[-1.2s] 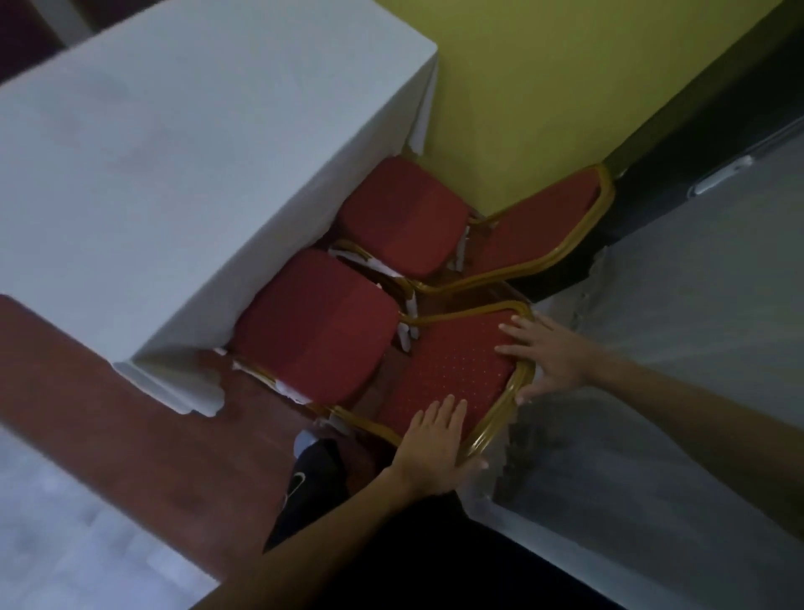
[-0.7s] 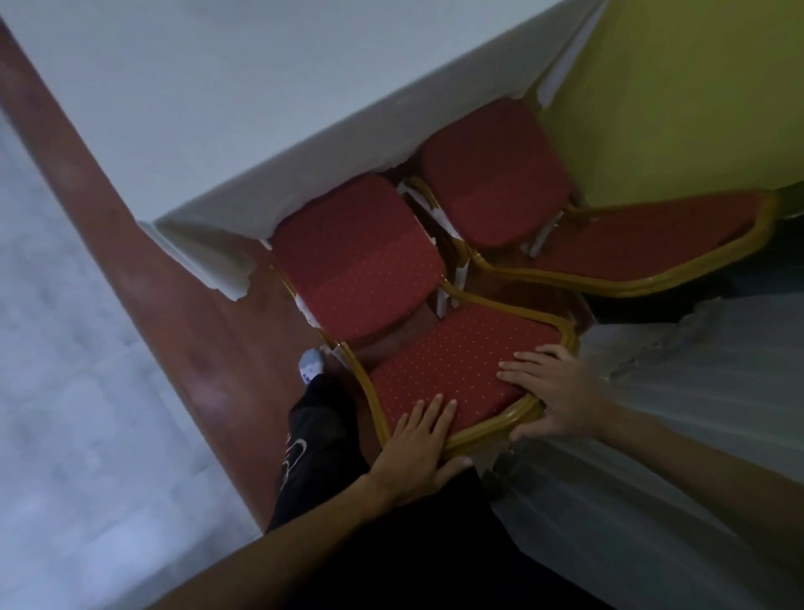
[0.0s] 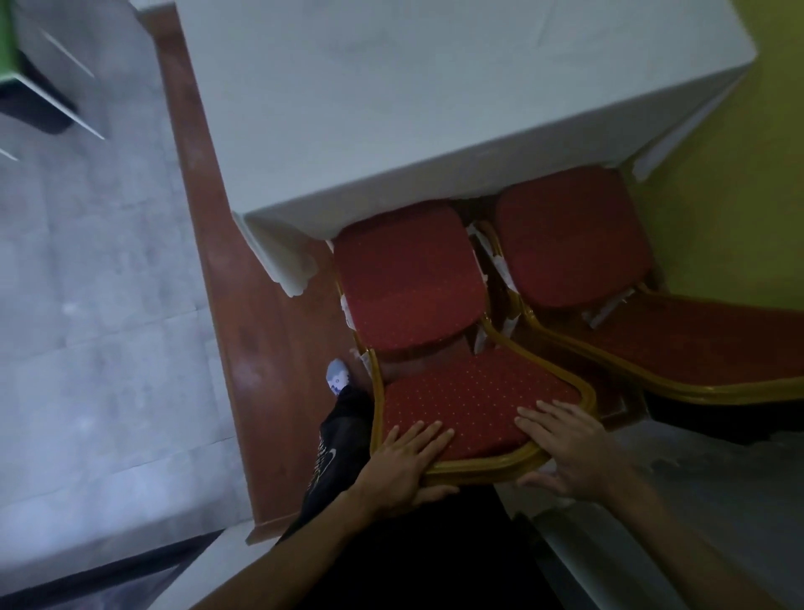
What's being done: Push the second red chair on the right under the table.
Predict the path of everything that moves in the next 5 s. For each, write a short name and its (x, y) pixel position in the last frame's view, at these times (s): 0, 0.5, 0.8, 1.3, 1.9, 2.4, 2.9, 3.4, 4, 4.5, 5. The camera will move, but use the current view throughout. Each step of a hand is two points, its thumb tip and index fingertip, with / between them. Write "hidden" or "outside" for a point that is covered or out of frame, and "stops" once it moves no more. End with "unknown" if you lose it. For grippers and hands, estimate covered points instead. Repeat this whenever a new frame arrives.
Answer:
red padded chair with gold frame: (417, 314) (428, 300) (428, 290) (421, 274) (429, 272) (431, 272) (441, 276) (448, 272) stops
red padded chair with gold frame: (588, 270) (588, 270) (588, 270) (588, 270) (588, 270) (588, 270) (588, 270) (578, 278) (572, 273) (557, 247) (555, 229)
left hand: (455, 488)/(450, 425) (468, 446)/(460, 392) (468, 415)/(454, 368) (454, 378)/(436, 338) (462, 371)/(437, 333) (468, 367)/(435, 334) (585, 344)/(546, 284) (758, 383)/(722, 320) (760, 397)/(733, 356) (744, 334)/(709, 300) (742, 289)/(695, 265)
right hand: (515, 478)/(521, 420) (524, 437)/(531, 387) (520, 408)/(525, 360) (503, 369)/(506, 326) (505, 362)/(499, 320) (532, 349)/(510, 320) (646, 349)/(622, 293) outside outside outside outside

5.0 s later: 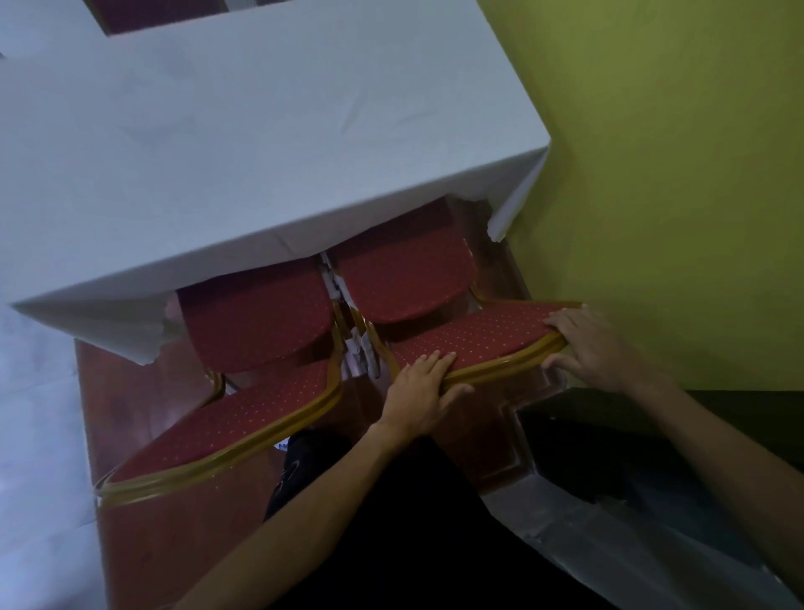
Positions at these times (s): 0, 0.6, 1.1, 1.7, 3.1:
left hand: (469, 384)/(450, 352) (452, 375)/(431, 344) (461, 390)/(437, 360) (461, 384)/(437, 355) (458, 383)/(431, 343)
right hand: (538, 358)/(549, 322) (521, 350)/(540, 322) (529, 369)/(544, 339) (529, 357)/(543, 327) (529, 361)/(540, 321)

